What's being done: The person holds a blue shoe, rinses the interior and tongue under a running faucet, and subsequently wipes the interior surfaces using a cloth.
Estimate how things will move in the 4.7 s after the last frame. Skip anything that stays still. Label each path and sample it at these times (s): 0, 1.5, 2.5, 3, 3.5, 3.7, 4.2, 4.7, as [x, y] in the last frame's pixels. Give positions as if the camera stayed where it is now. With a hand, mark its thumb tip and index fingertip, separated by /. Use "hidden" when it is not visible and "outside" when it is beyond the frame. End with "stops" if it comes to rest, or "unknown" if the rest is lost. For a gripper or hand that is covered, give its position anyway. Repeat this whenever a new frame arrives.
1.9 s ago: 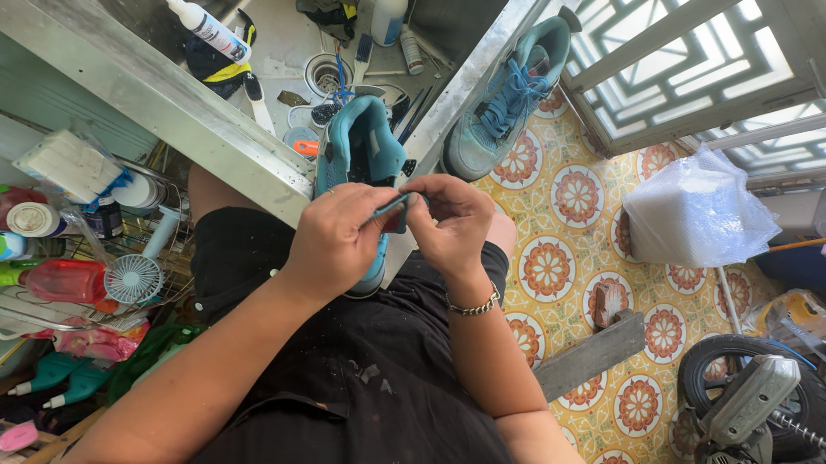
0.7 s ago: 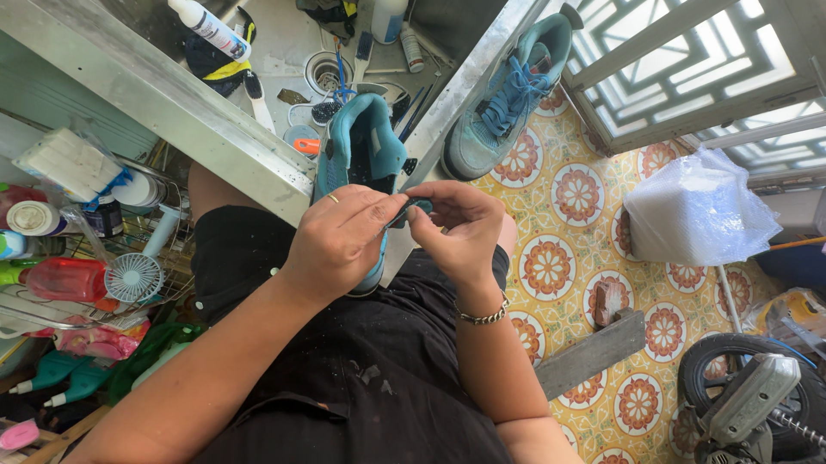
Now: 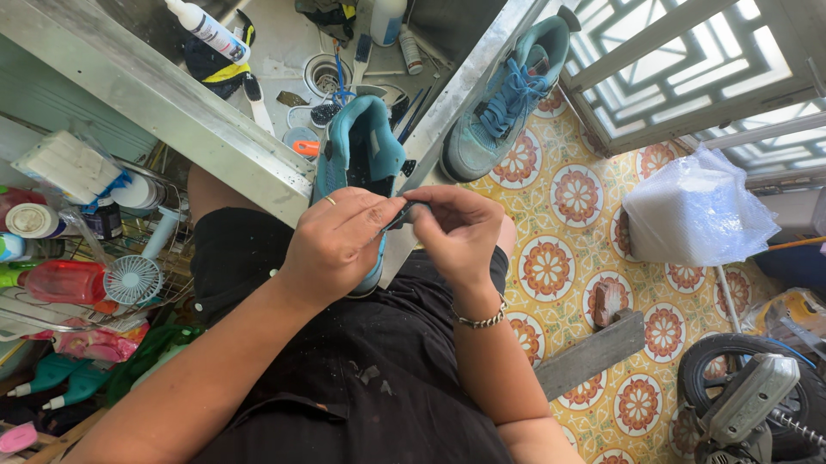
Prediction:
left hand: [382, 220]/[400, 200] [385, 226]/[399, 205] [385, 223]/[395, 198] [391, 215]/[394, 194] [399, 195]/[390, 179] [376, 168]/[379, 169] [371, 196]/[372, 164] [372, 206]/[377, 175]
right hand: [416, 210]/[413, 197] [409, 226]/[404, 197] [395, 224]/[396, 188] [399, 217]/[396, 183] [411, 196]/[407, 179] [408, 189]/[413, 153] [396, 184]/[404, 150] [392, 177]/[396, 148]

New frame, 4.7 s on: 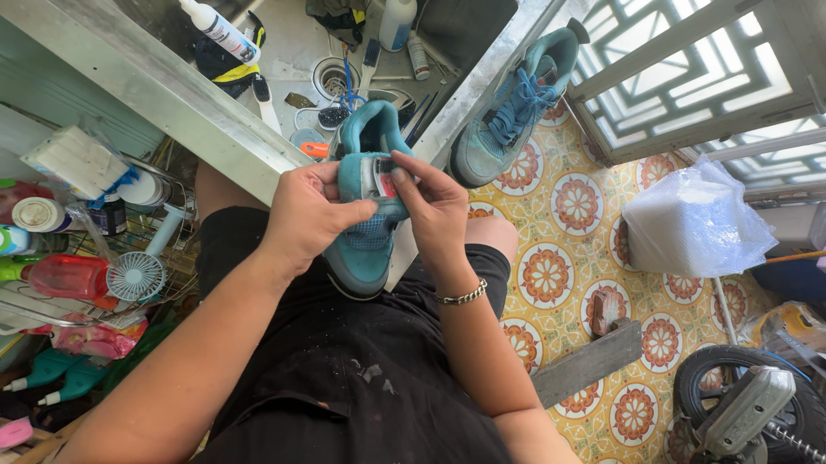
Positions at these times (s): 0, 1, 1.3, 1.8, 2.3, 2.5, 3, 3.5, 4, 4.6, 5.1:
left hand: [376, 204]/[382, 174] [372, 212]/[372, 160] [379, 194]/[374, 179] [362, 188]/[366, 185] [360, 192]/[365, 186] [359, 193]/[364, 185] [356, 196]/[360, 189] [354, 193]/[360, 186] [356, 196]/[361, 191] [359, 195]/[362, 192] [365, 199]/[367, 196]
right hand: [396, 176]/[401, 148] [388, 181]/[390, 159] [391, 187]/[399, 153] [393, 201]/[395, 194] [390, 206]/[388, 200] [391, 202]/[390, 195] [393, 207]/[388, 200] [391, 207]/[384, 198] [392, 214]/[383, 202] [386, 221]/[381, 213] [388, 212]/[387, 204]

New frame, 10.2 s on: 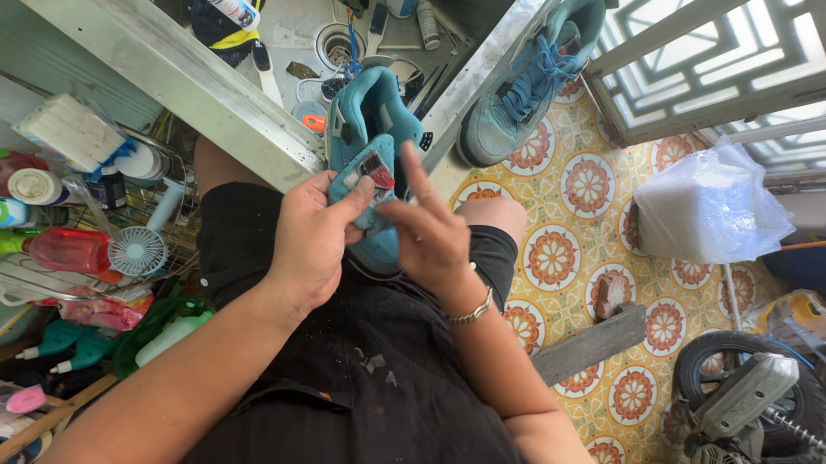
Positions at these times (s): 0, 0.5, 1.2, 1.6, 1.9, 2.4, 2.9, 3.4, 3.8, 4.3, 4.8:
left hand: [366, 182]/[369, 184] [365, 181]/[368, 184] [362, 180]/[365, 183] [350, 174]/[360, 171] [364, 166]/[365, 161] [376, 198]/[371, 141] [384, 195]/[385, 142] [394, 187]/[386, 146] [389, 195]/[390, 148] [388, 193]/[391, 149] [374, 191]/[397, 103]
right hand: [399, 208]/[391, 205] [397, 209]/[391, 208] [394, 210]/[385, 208] [412, 190]/[412, 163] [402, 191]/[404, 157] [399, 184]/[396, 171] [410, 186]/[406, 176] [414, 184]/[408, 172] [410, 187]/[406, 176] [406, 188]/[403, 177] [395, 183]/[391, 172]

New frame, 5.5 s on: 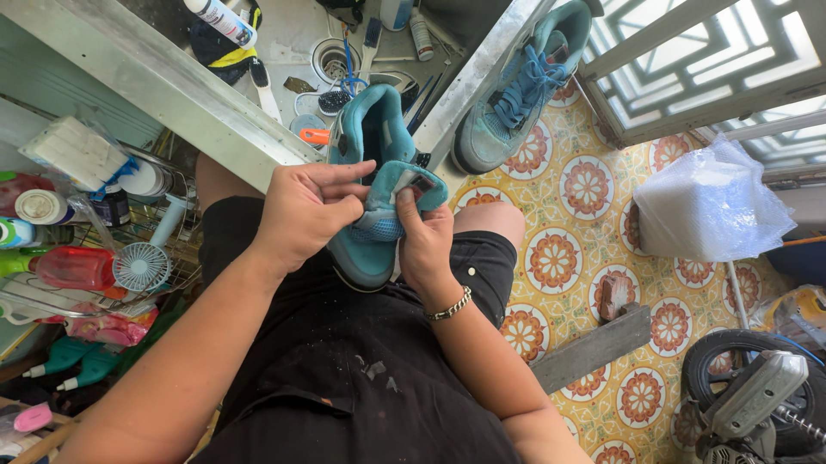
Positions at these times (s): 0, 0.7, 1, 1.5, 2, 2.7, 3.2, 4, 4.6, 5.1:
blue sneaker without laces: [377, 186] [365, 173] stops
left hand: [361, 202]/[373, 163] [397, 205]/[400, 189] [399, 210]/[404, 189] [390, 213]/[395, 191] [386, 220]/[396, 197] [395, 212]/[397, 179] [393, 212]/[397, 177] [390, 216]/[395, 180] [383, 213]/[396, 179] [396, 225]/[410, 179]
right hand: [403, 193]/[398, 183] [409, 206]/[412, 189] [421, 207]/[416, 198] [417, 211]/[411, 203] [410, 219]/[412, 212] [415, 207]/[412, 197] [413, 206]/[412, 195] [419, 197]/[413, 187] stops

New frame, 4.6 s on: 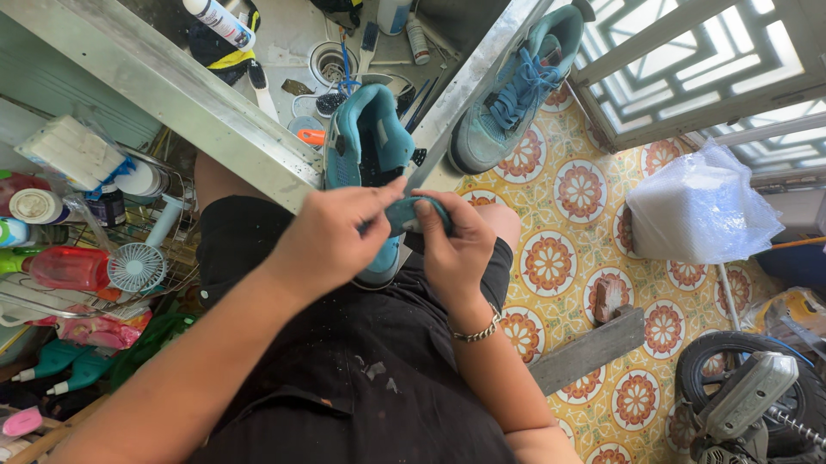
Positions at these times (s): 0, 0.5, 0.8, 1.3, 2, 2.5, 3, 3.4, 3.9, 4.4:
left hand: [386, 217]/[399, 184] [398, 229]/[412, 184] [387, 205]/[392, 179] [401, 217]/[408, 184] [408, 200]/[409, 196] [390, 213]/[398, 192] [406, 210]/[401, 205] [393, 215]/[396, 189] [407, 217]/[409, 195] [410, 201]/[399, 199]

